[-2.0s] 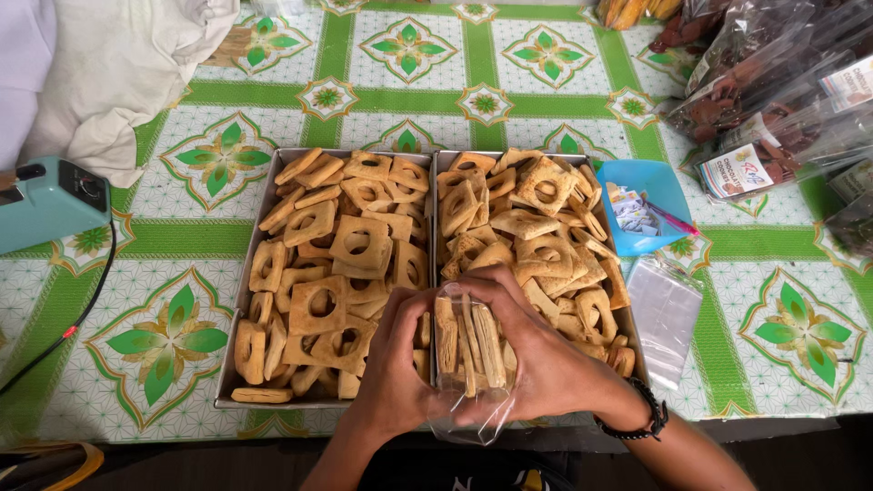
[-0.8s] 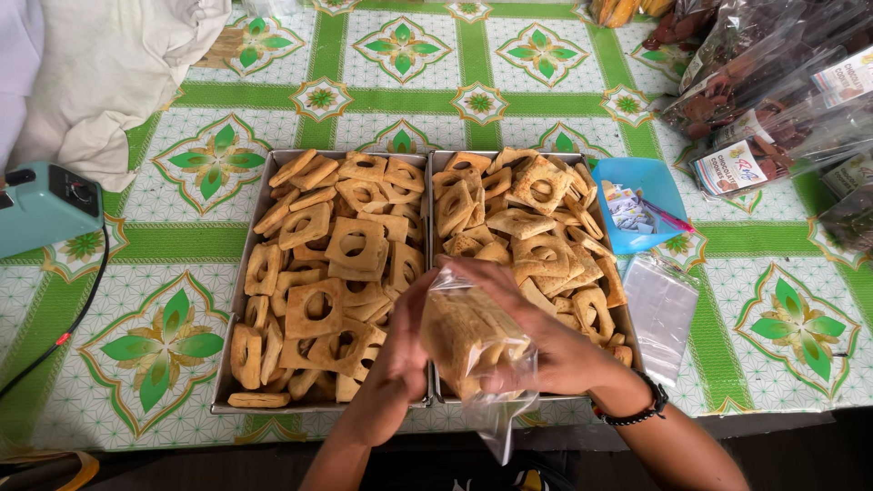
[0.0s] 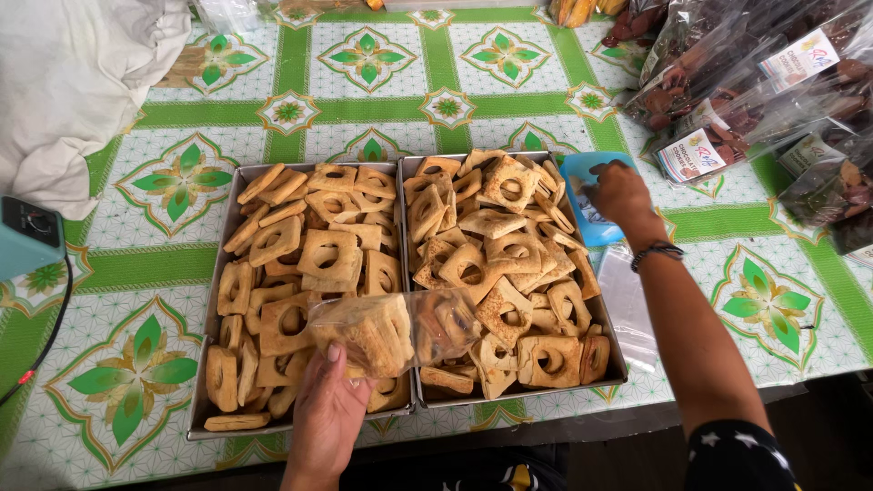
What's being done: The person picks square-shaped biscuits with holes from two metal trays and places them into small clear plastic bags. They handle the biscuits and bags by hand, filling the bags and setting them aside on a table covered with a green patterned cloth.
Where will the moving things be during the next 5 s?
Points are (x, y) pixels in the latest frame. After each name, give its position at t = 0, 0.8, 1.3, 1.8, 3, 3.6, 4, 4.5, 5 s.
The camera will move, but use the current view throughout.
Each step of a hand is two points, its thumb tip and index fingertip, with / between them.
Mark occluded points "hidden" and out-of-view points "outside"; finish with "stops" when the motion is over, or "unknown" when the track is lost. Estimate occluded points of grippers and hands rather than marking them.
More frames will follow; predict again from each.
clear bag filled with biscuits: (379, 334) (400, 327) (390, 321) (415, 306) (401, 314) (367, 374) (135, 331) (93, 288) (93, 288)
small white paper label: hidden hidden (623, 188) (483, 309) (413, 329) (305, 316) (218, 306) (84, 291) (84, 291)
left hand: (329, 352)/(352, 326) (360, 340)/(376, 315) (351, 329)/(365, 303) (388, 314)/(387, 274) (409, 332)/(395, 286) (306, 327)/(332, 326) (106, 300)/(88, 308) (148, 322)/(60, 323) (442, 397)/(436, 375)
right hand: (586, 187)/(589, 176) (610, 172)/(602, 165) (604, 181)/(610, 182) (497, 298)/(500, 297) (484, 329)/(470, 325) (541, 376)/(526, 341) (629, 321)/(650, 299) (655, 316)/(657, 310) (614, 287)/(658, 240)

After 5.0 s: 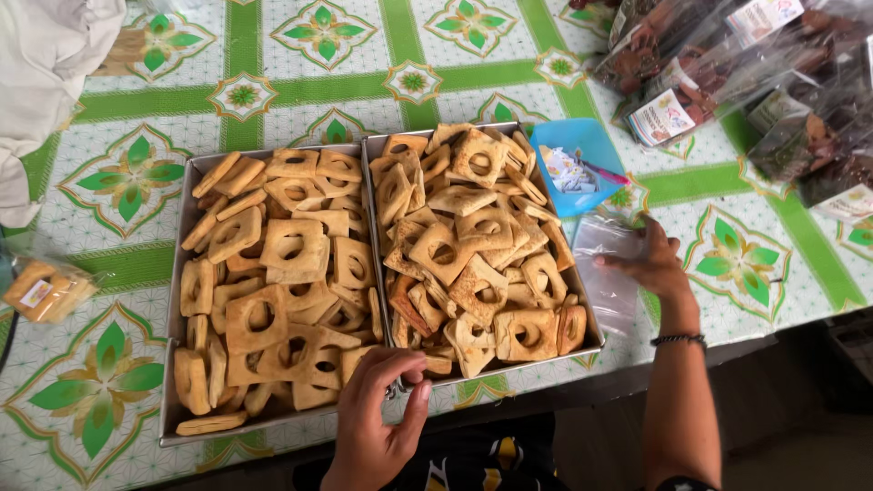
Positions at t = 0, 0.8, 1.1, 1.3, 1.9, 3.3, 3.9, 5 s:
pack of empty clear plastic bags: (607, 270) (463, 277) (429, 271) (431, 263) (462, 268) (637, 284) (617, 293) (617, 293)
thin stack of empty clear plastic bags: hidden hidden hidden hidden hidden (327, 261) (332, 274) (339, 277)
left hand: (424, 379)/(417, 357) (423, 323)/(439, 287) (405, 316)/(432, 287) (413, 315)/(425, 286) (409, 282)/(412, 291) (382, 277)/(389, 256) (407, 281)/(406, 278) (409, 322)/(401, 306)
right hand: (601, 265)/(644, 217) (535, 229)/(545, 198) (505, 219)/(511, 187) (503, 217)/(513, 187) (537, 249)/(537, 224) (652, 303)/(698, 289) (450, 297)/(442, 247) (451, 310)/(454, 293)

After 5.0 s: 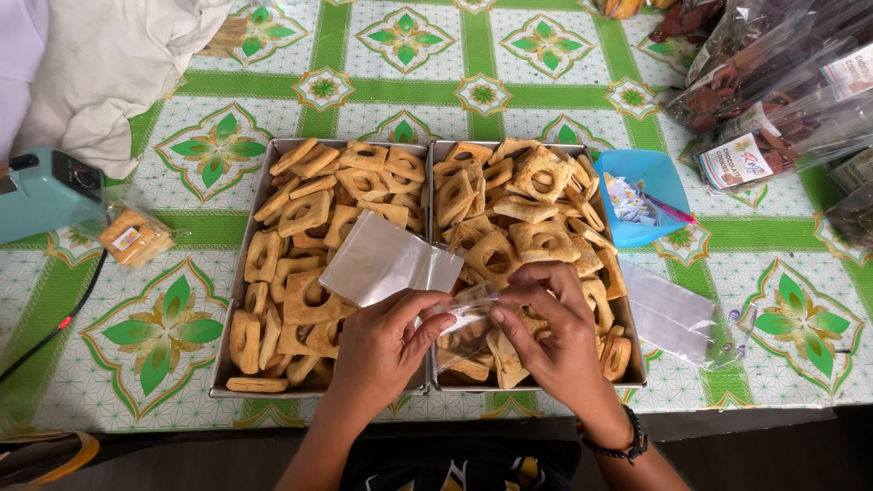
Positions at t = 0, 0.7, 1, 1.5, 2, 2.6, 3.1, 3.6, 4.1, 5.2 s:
single clear plastic bag: (467, 314) (469, 312) (460, 315) (460, 313) (460, 337) (380, 325) (393, 329) (398, 312) (418, 301) (456, 278)
small stack of square holed biscuits: hidden hidden hidden hidden (540, 245) (533, 244) (490, 267) (512, 264) (507, 301) (458, 283)
left hand: (452, 319)/(444, 303) (416, 314)/(416, 304) (418, 314)/(414, 305) (429, 322)/(419, 304) (422, 329)/(422, 319) (331, 311)/(333, 307) (347, 312)/(348, 303) (363, 304)/(364, 294) (379, 306)/(381, 297) (451, 316)/(454, 285)
right hand: (495, 312)/(499, 296) (511, 303)/(500, 322) (506, 320)/(501, 302) (499, 323)/(492, 307) (494, 350)/(485, 356) (530, 271)/(537, 229) (490, 295)/(488, 244) (538, 281)/(533, 223) (532, 304)/(520, 249) (474, 262)/(482, 250)

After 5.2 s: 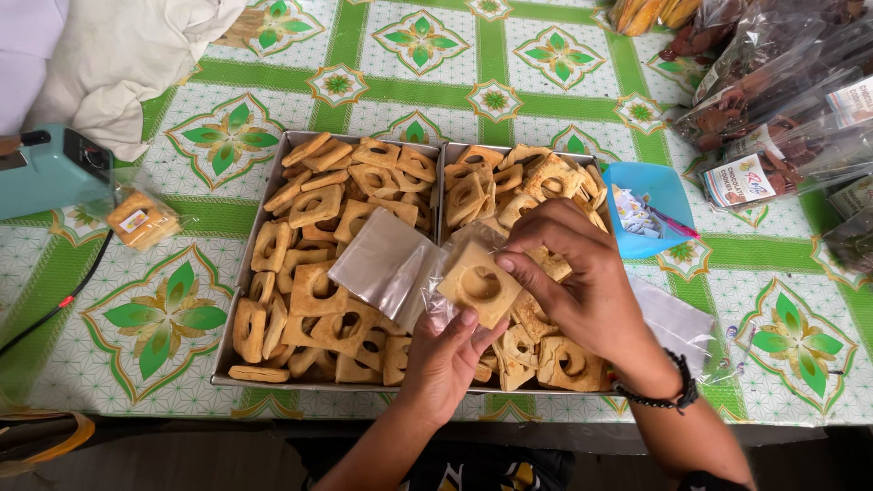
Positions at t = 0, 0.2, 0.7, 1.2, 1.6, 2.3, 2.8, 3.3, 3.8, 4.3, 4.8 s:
single clear plastic bag: (475, 280) (496, 270) (490, 289) (400, 276) (386, 286) (385, 295) (381, 298) (378, 298) (379, 301) (376, 306) (376, 310)
small stack of square holed biscuits: (479, 284) (493, 278) (485, 299) (387, 292) (371, 302) (370, 311) (369, 311) (364, 312) (366, 315) (363, 319) (366, 324)
browned square holed biscuit: hidden hidden hidden (557, 251) (557, 251) (557, 251) (557, 251) (529, 251) (541, 244) stops
left hand: (466, 317)/(469, 286) (446, 305)/(458, 288) (461, 293)/(487, 265) (364, 293)/(380, 258) (345, 297)/(369, 269) (341, 301)/(371, 276) (342, 302)/(371, 279) (338, 301)/(368, 279) (338, 306)/(368, 285) (336, 310)/(366, 287) (341, 313)/(367, 289)
right hand: (498, 264)/(506, 253) (529, 236)/(535, 230) (529, 287)/(528, 272) (563, 201)/(557, 186) (583, 181)/(591, 149) (570, 186)/(571, 166) (594, 201)/(603, 174) (520, 273)/(505, 239) (550, 247)/(531, 218) (560, 246)/(544, 216) (552, 255)/(543, 229)

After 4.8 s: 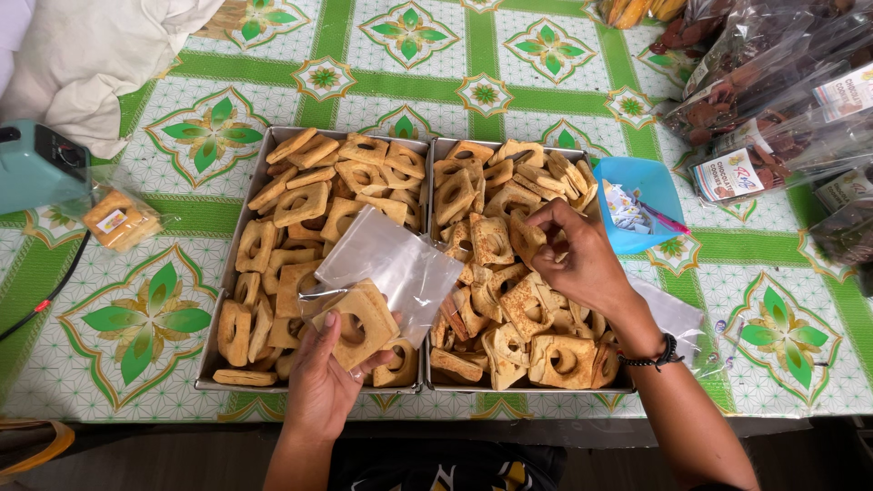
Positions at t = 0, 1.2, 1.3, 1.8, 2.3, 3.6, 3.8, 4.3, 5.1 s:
single clear plastic bag: (366, 310) (368, 313) (366, 312) (366, 313) (366, 314) (366, 313) (367, 311) (412, 304) (461, 299)
small stack of square holed biscuits: (355, 325) (357, 327) (355, 326) (356, 327) (355, 328) (355, 326) (356, 324) (392, 317) (425, 318)
browned square holed biscuit: (527, 240) (553, 218) (549, 217) (553, 206) (561, 208) hidden hidden hidden hidden
pair of square holed biscuits: hidden hidden hidden hidden hidden hidden hidden (587, 304) (518, 272)
left hand: (329, 313)/(356, 289) (330, 317)/(358, 292) (327, 317)/(355, 292) (327, 318)/(356, 293) (328, 319)/(356, 292) (328, 316)/(356, 290) (327, 315)/(354, 291) (366, 306)/(397, 287) (408, 303)/(428, 279)
right hand: (543, 251)/(534, 225) (565, 260)/(570, 193) (565, 264)/(572, 187) (578, 245)/(567, 180) (586, 233)/(560, 183) (522, 225)/(524, 178) (543, 242)/(539, 202) (586, 310)/(567, 280) (541, 263)/(557, 245)

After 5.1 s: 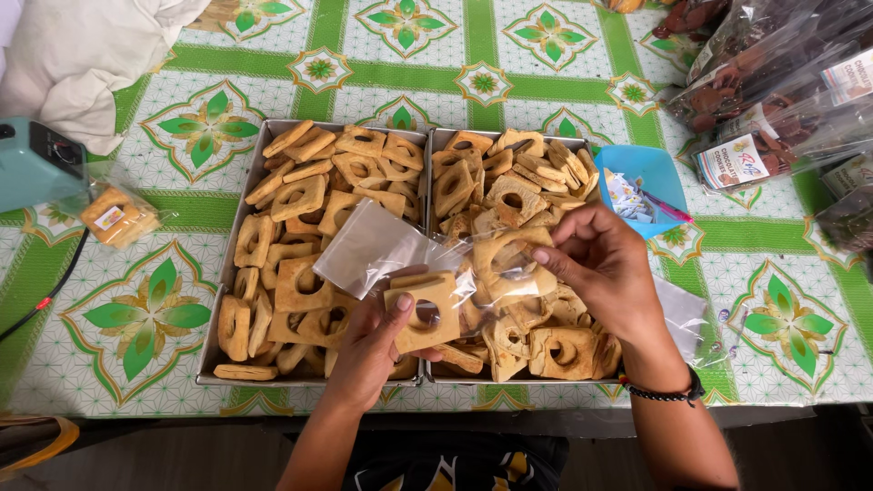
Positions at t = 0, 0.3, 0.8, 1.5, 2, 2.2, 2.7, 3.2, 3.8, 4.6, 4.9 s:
single clear plastic bag: (457, 293) (465, 292) (455, 289) (450, 291) (454, 289) (454, 291) (453, 291) (458, 288) (451, 303) (391, 309) (389, 313)
small stack of square holed biscuits: (421, 312) (429, 312) (418, 310) (412, 307) (417, 310) (416, 308) (418, 308) (423, 305) (429, 312) (370, 316) (369, 319)
pair of square holed biscuits: (514, 265) (497, 276) (466, 283) (458, 287) (462, 284) (464, 284) (465, 285) (471, 283) (452, 298) (392, 306) (390, 307)
left hand: (404, 298)/(424, 273) (412, 299)/(430, 274) (426, 300)/(424, 267) (410, 290)/(427, 264) (408, 287)/(425, 261) (412, 290)/(427, 259) (422, 291)/(429, 256) (422, 287)/(435, 260) (399, 281)/(438, 261) (325, 291)/(379, 272) (324, 290)/(385, 275)
right hand: (538, 256)/(553, 237) (537, 275)/(543, 267) (501, 289)/(503, 276) (523, 285)/(523, 279) (514, 286)/(517, 283) (511, 290)/(510, 284) (505, 311)/(493, 298) (526, 288)/(522, 282) (518, 321)/(517, 329) (628, 191)/(627, 173) (579, 193)/(581, 147)

